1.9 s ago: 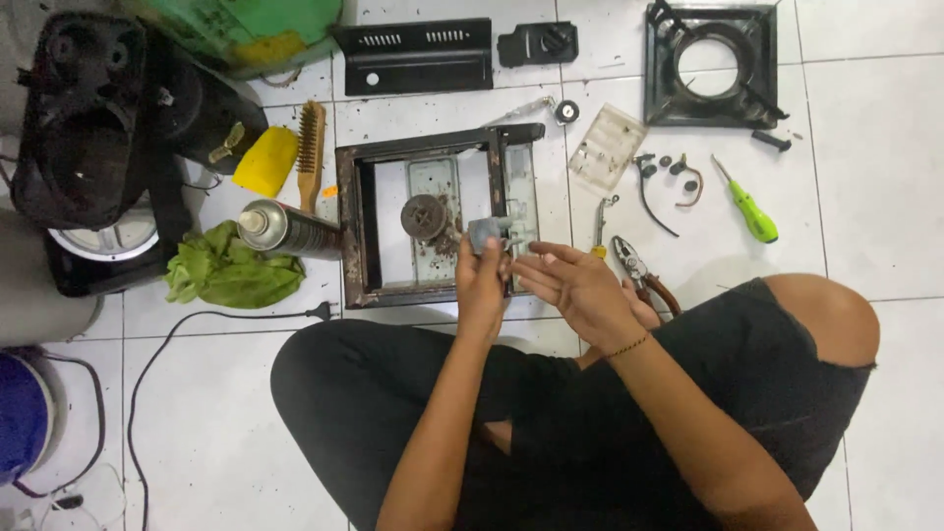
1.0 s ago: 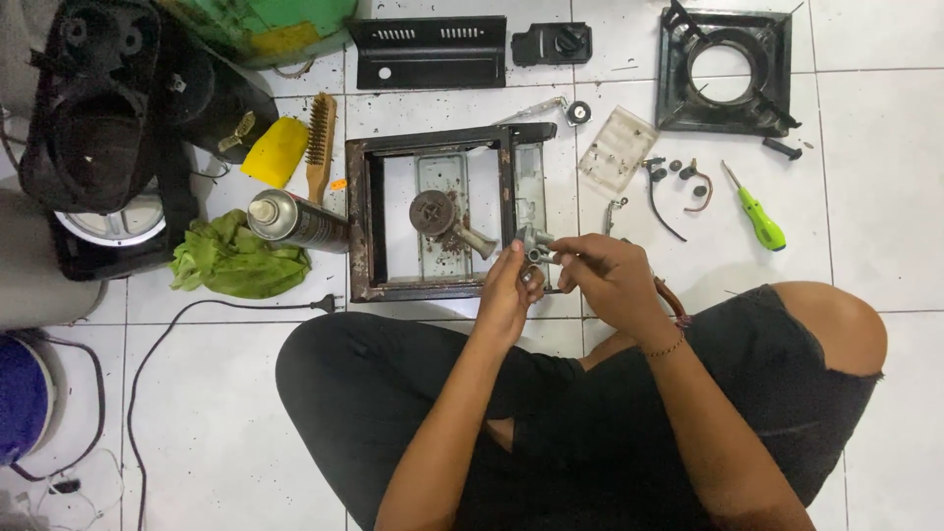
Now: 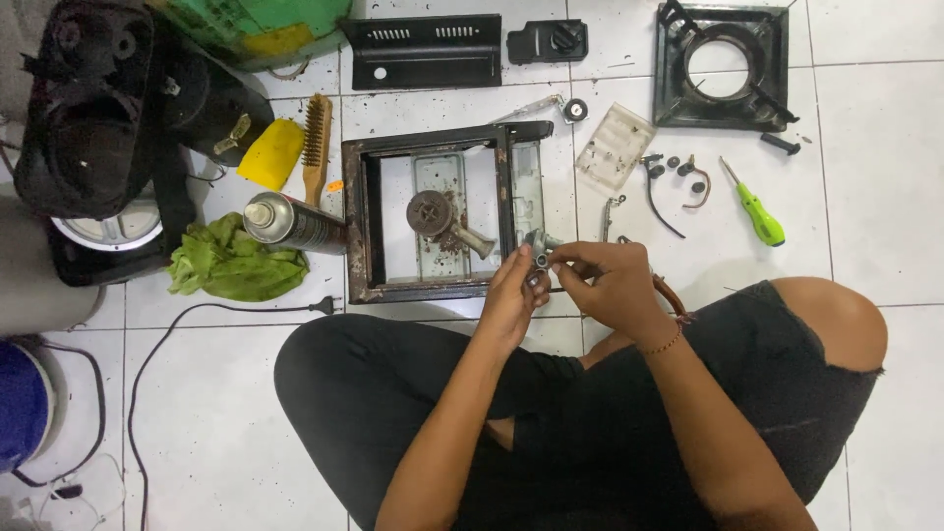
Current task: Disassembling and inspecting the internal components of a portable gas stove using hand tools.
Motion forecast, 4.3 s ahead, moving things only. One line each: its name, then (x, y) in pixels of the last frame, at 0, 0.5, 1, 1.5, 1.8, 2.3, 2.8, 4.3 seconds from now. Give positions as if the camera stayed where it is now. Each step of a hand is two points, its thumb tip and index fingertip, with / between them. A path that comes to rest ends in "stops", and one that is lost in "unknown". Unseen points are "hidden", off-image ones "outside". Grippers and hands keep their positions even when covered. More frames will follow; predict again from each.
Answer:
gray metal gas valve body: (538, 248) (524, 253) (507, 240) (506, 244) (509, 243) (498, 249) (537, 276) (518, 311)
left hand: (526, 242)/(538, 256) (495, 231)/(521, 248) (464, 238)/(524, 243) (468, 233)/(526, 238) (475, 245)/(529, 240) (467, 247)/(515, 239) (521, 239)/(544, 254) (509, 301)/(568, 241)
right hand: (565, 264)/(554, 256) (568, 276)/(557, 272) (513, 272)/(518, 262) (517, 267)/(528, 263) (521, 257)/(525, 266) (519, 268)/(521, 268) (556, 240)/(531, 254) (561, 286)/(541, 283)

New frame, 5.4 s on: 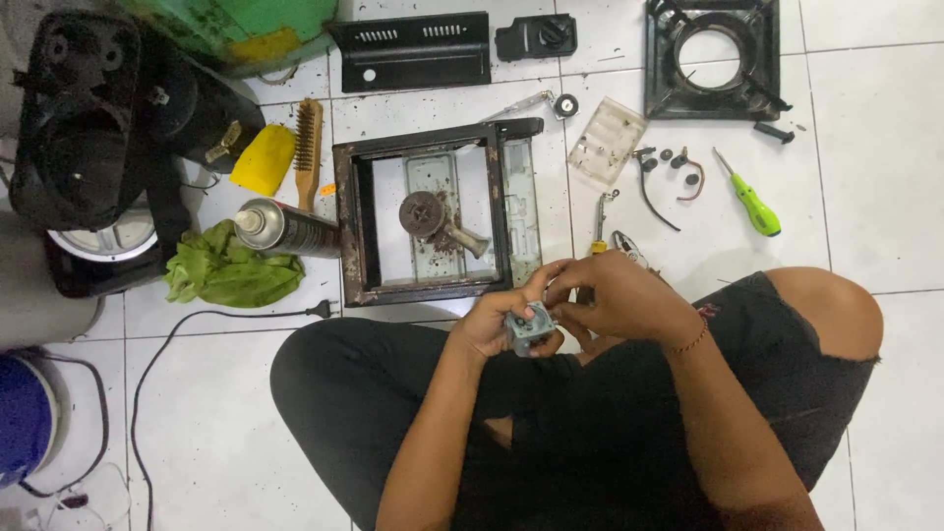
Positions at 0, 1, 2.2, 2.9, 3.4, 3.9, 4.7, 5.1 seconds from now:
gray metal gas valve body: (529, 324) (521, 292) (526, 271) (529, 270) (529, 270) (527, 267) (533, 261) (533, 258)
left hand: (522, 320)/(570, 256) (541, 267)/(537, 266) (518, 256)/(521, 255) (524, 256)/(519, 264) (522, 256)/(519, 265) (510, 244)/(525, 254) (506, 247)/(535, 249) (508, 245)/(533, 251)
right hand: (564, 308)/(547, 304) (558, 269)/(559, 263) (541, 277)/(539, 270) (536, 288)/(534, 281) (540, 286)/(537, 274) (543, 286)/(538, 270) (650, 219)/(643, 204) (614, 229)/(605, 216)

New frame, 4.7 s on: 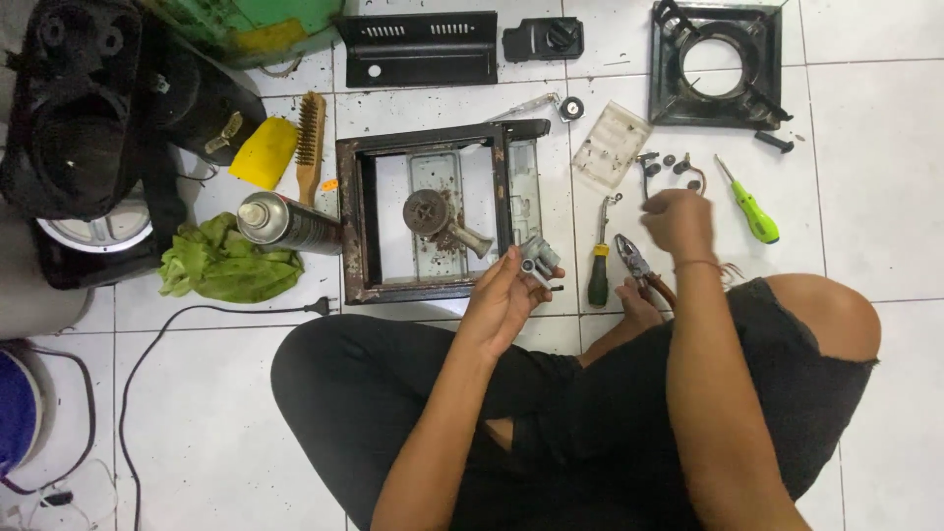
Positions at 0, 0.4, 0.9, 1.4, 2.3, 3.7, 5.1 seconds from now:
gray metal gas valve body: (538, 261) (538, 259) (541, 260) (552, 265) (537, 258) (539, 257) (512, 245)
left hand: (511, 247)/(540, 249) (514, 245)/(538, 251) (518, 246)/(538, 253) (537, 248)/(552, 254) (525, 248)/(531, 243) (529, 246)/(539, 240) (490, 235)/(522, 240)
right hand: (653, 222)/(645, 206) (616, 231)/(608, 217) (614, 193)/(614, 188) (587, 258)/(581, 246) (553, 268)/(543, 261) (560, 274)/(550, 239) (523, 267)/(539, 246)

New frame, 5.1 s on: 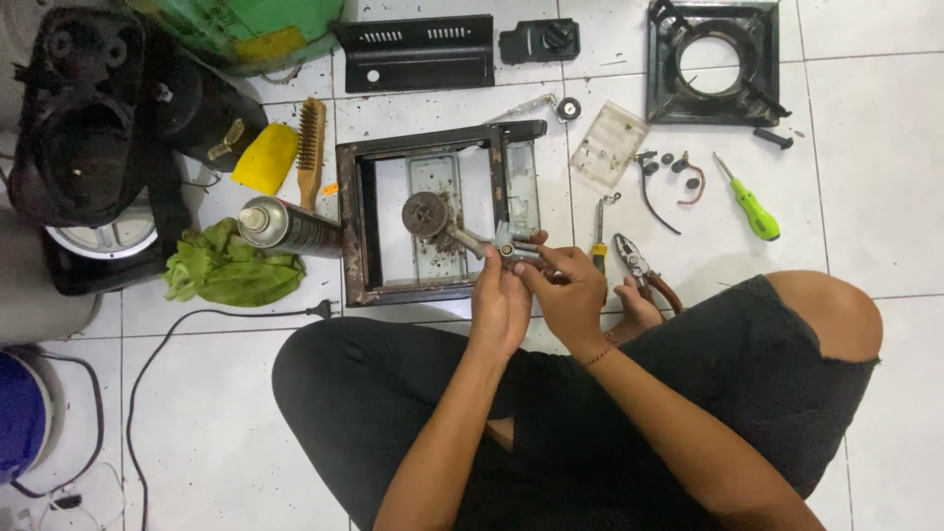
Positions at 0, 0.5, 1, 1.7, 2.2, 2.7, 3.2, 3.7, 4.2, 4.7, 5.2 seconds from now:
gray metal gas valve body: (512, 245) (516, 245) (529, 244) (527, 245) (527, 246) (526, 248) (518, 249) (514, 247) (518, 248) (540, 256) (533, 246)
left hand: (490, 234)/(521, 240) (494, 246)/(523, 235) (505, 242)/(528, 234) (517, 240)/(531, 232) (520, 244)/(529, 234) (527, 244)/(532, 239) (524, 247)/(520, 241) (523, 251)/(513, 238) (531, 259)/(518, 239) (554, 270)/(527, 224) (549, 264)/(528, 228)
right hand: (523, 266)/(539, 246) (524, 263)/(534, 245) (560, 251)/(554, 228) (554, 258)/(544, 243) (554, 260)/(544, 243) (556, 264)/(542, 247) (550, 262)/(541, 250) (540, 261)/(533, 253) (539, 251)/(545, 270) (558, 244)/(557, 276) (559, 242)/(559, 276)

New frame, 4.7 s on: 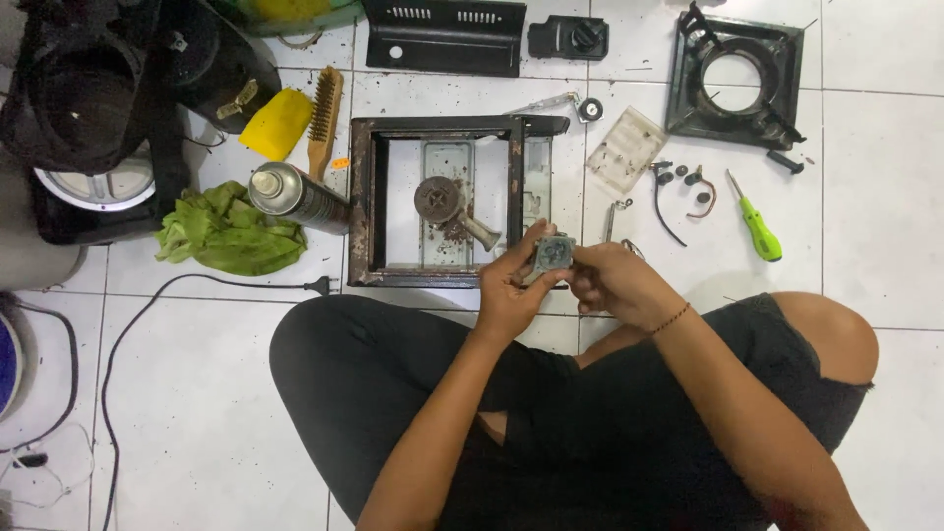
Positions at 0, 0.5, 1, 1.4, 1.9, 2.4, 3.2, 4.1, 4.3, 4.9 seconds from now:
gray metal gas valve body: (553, 255) (546, 245) (539, 245) (547, 252) (539, 248) (546, 252) (517, 242) (493, 239) (496, 246) (502, 243)
brown-handled pliers: (654, 271) (654, 271) (654, 271) (654, 271) (654, 271) (654, 271) (652, 275) (632, 243) (600, 290) (575, 382)
left hand: (568, 270)/(545, 222) (561, 264)/(543, 227) (549, 250)/(527, 234) (561, 270)/(544, 235) (548, 261)/(533, 238) (558, 271)/(545, 232) (514, 233)/(507, 216) (522, 254)/(503, 208) (528, 262)/(498, 227) (529, 261)/(500, 206)
right hand: (570, 246)/(567, 277) (572, 243)/(570, 277) (560, 270)/(569, 255) (565, 257)/(564, 292) (555, 271)/(567, 266) (568, 272)/(553, 291) (647, 294)/(663, 292) (645, 250)/(622, 231) (644, 280)/(634, 298) (576, 306)/(579, 326)

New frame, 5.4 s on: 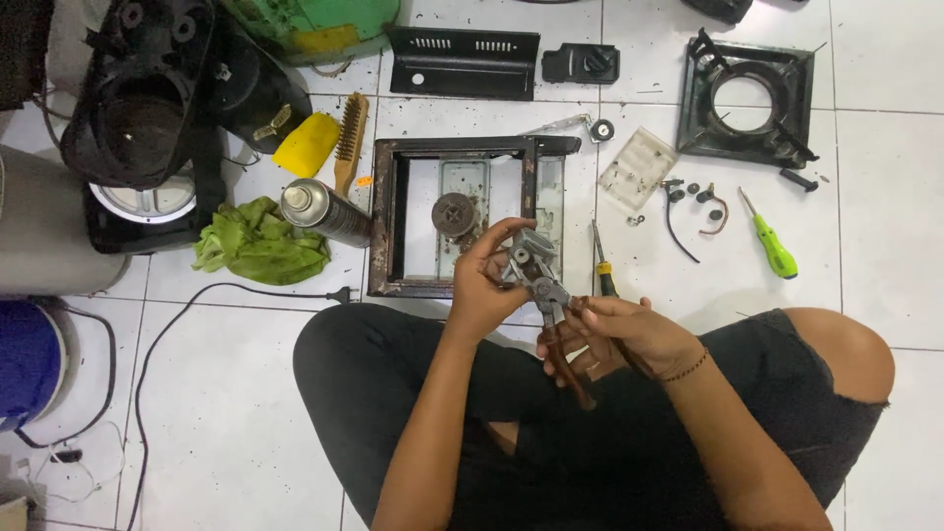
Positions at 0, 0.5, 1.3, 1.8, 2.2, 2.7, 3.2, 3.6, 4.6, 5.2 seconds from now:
gray metal gas valve body: (527, 258) (535, 278) (527, 258) (512, 262) (518, 278) (508, 259) (489, 242) (477, 234) (541, 334) (561, 303)
brown-handled pliers: (558, 308) (567, 324) (548, 318) (540, 324) (556, 340) (550, 323) (551, 328) (643, 284) (656, 282) (695, 284)
left hand: (547, 278)/(531, 222) (531, 302)/(536, 242) (537, 258)/(522, 232) (540, 256)/(499, 242) (513, 292)/(529, 244) (502, 260)/(495, 232) (506, 244)/(474, 222) (494, 247)/(469, 219) (549, 367)/(549, 314) (569, 327)/(576, 285)
right hand: (585, 304)/(584, 331) (596, 319)/(606, 347) (571, 312)/(581, 345) (564, 321)/(575, 351) (584, 339)/(597, 363) (575, 323)/(585, 351) (576, 335)/(585, 357) (642, 287)/(679, 304) (679, 282)/(684, 275) (625, 255)/(621, 255)

